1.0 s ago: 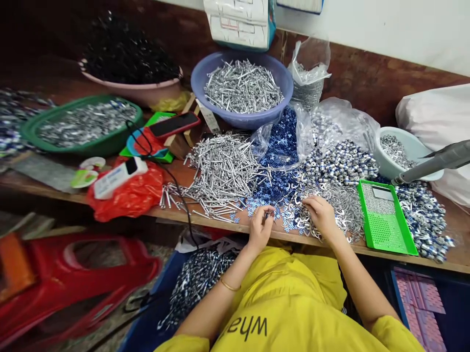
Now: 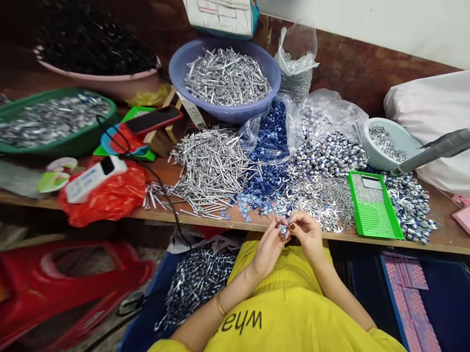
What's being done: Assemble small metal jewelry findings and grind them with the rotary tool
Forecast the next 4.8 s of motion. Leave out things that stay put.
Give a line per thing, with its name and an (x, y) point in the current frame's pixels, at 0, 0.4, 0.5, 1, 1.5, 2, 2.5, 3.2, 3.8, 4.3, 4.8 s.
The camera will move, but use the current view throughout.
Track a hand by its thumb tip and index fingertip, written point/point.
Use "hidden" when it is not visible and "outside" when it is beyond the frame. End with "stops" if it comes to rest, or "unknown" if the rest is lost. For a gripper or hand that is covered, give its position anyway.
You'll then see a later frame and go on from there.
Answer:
small silver and blue metal assembly: (283, 230) (281, 228) (281, 228) (276, 222) (272, 210) (282, 212) (269, 217) (249, 209) (257, 209) (264, 205) (255, 209)
left hand: (281, 225)/(286, 225) (279, 226)/(285, 225) (278, 225)/(283, 224) (276, 219)/(281, 219) (273, 207)/(277, 207) (279, 208)/(285, 207) (267, 215)/(272, 214) (247, 211)/(254, 209) (259, 209)/(264, 209) (265, 201)/(269, 201) (254, 205)/(259, 205)
right hand: (290, 223)/(291, 224) (286, 223)/(288, 224) (286, 222)/(287, 224) (298, 194)/(295, 196) (307, 194)/(305, 193) (291, 215)/(292, 218) (278, 225)/(274, 222) (275, 188)/(278, 187) (280, 215)/(281, 215) (282, 219)/(282, 221) (273, 220)/(271, 215)

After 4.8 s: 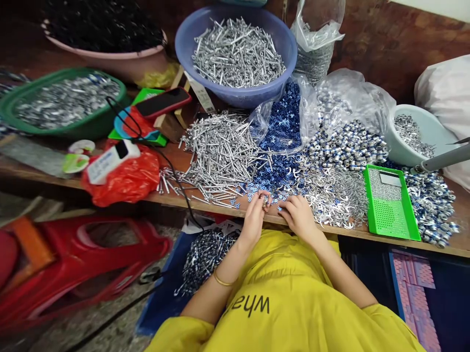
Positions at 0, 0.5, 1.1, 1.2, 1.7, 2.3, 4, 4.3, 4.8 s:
grey electric rotary tool: (452, 157) (452, 157) (452, 157) (452, 157) outside outside outside hidden outside
small silver and blue metal assembly: (264, 200) (283, 214) (308, 225) (315, 224) (344, 220) (359, 223) (361, 229) (362, 233) (359, 239)
left hand: (263, 196)/(268, 197) (277, 210)/(286, 210) (309, 228)/(317, 219) (315, 227)/(322, 219) (347, 220)/(348, 222) (364, 222)/(361, 228) (364, 227)/(362, 230) (365, 231)/(364, 235) (365, 240)/(367, 248)
right hand: (282, 211)/(280, 207) (294, 219)/(293, 211) (318, 231)/(319, 229) (322, 232)/(322, 230) outside (456, 209)/(434, 206) outside/(400, 223) outside/(432, 228) outside

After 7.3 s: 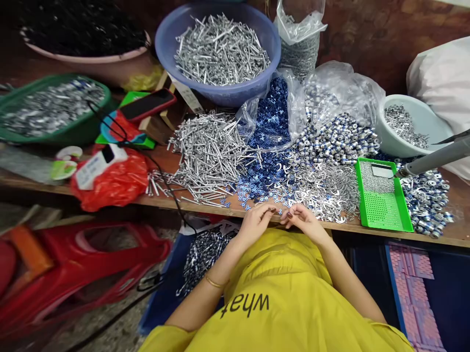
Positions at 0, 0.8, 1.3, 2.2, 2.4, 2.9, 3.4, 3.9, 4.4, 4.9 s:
small silver metal stem assembly: (279, 211) (269, 199) (268, 197) (283, 208) (271, 203) (273, 199) (288, 201) (297, 209) (284, 204) (286, 201)
left hand: (274, 209)/(280, 212) (269, 200)/(274, 199) (268, 199)/(270, 195) (284, 209)/(289, 210) (272, 204)/(276, 202) (274, 200)/(278, 201) (288, 202)/(293, 203) (294, 210)/(300, 210) (283, 204)/(288, 208) (288, 200)/(289, 212)
right hand: (289, 215)/(291, 217) (404, 198)/(400, 193) (409, 196)/(405, 190) (310, 207)/(308, 205) (309, 202)/(308, 197) (330, 187)/(325, 185) (326, 186)/(321, 184) (306, 213)/(296, 211) (318, 158)/(313, 160) (303, 199)/(300, 191)

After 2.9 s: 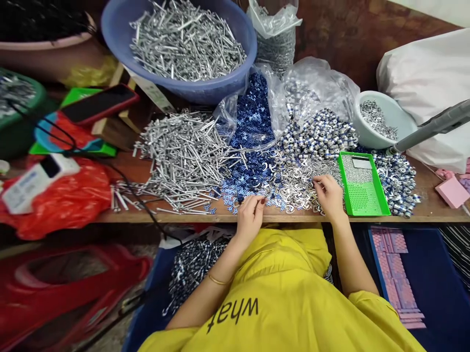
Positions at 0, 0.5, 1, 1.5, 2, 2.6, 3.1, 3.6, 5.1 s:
small silver metal stem assembly: (261, 200) (276, 201) (286, 207) (273, 204) (275, 201) (251, 199) (252, 206) (236, 212) (249, 210)
left hand: (262, 201)/(267, 201) (276, 202)/(282, 202) (283, 209)/(290, 208) (272, 204)/(277, 207) (276, 200)/(279, 211) (250, 196)/(258, 198) (253, 202)/(261, 204) (231, 206)/(243, 206) (247, 211)/(257, 208)
right hand: (316, 182)/(312, 181) (312, 182)/(307, 180) (296, 211)/(285, 209) (303, 154)/(298, 157) (291, 197)/(288, 190) (288, 213)/(280, 206) (307, 220)/(304, 212) (323, 243)/(315, 238) (263, 200)/(263, 201)

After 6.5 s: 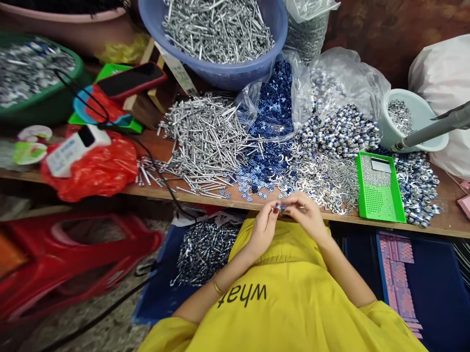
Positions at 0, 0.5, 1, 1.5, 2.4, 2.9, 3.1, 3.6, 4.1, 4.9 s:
small silver metal stem assembly: (280, 207) (278, 187) (295, 193) (296, 201) (285, 190) (289, 190) (290, 190) (289, 194) (293, 185) (253, 188)
left hand: (278, 206)/(283, 203) (281, 186)/(284, 186) (295, 197)/(299, 192) (297, 205)/(301, 200) (280, 190)/(287, 190) unknown
right hand: (286, 204)/(286, 202) (306, 178)/(305, 178) (309, 191)/(308, 189) (309, 203)/(310, 199) (306, 168)/(307, 170) (307, 178)/(304, 177) (297, 188)/(293, 190) (312, 165)/(314, 165) (307, 190)/(300, 191) (258, 200)/(252, 200)

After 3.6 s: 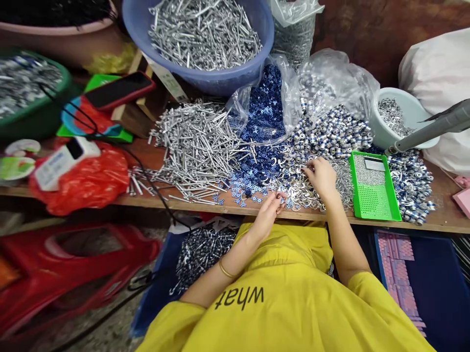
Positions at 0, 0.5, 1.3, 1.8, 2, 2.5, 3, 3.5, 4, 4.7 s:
grey electric rotary tool: (438, 128) (438, 128) (438, 128) (438, 128) (438, 128) (438, 128) (438, 128) (438, 128) (438, 128) outside
small silver metal stem assembly: (282, 198) (285, 190) (244, 195) (225, 193) (227, 193) (239, 191) (256, 199) (283, 206) (294, 199) (332, 195)
left hand: (281, 196)/(285, 198) (284, 189)/(288, 191) (246, 194)/(251, 193) (224, 194)/(232, 193) (224, 193)/(232, 192) (239, 191)/(247, 191) (250, 197)/(260, 198) (282, 205)/(291, 207) (299, 201)/(304, 203) (336, 196)/(335, 201)
right hand: (304, 168)/(307, 167) (298, 194)/(292, 195) (249, 207)/(243, 207) (248, 195)/(254, 192) (251, 189)/(253, 189) (268, 203)/(269, 199) (268, 204)/(265, 195) (288, 212)/(289, 209) (316, 207)/(315, 197) (448, 175)/(430, 171)

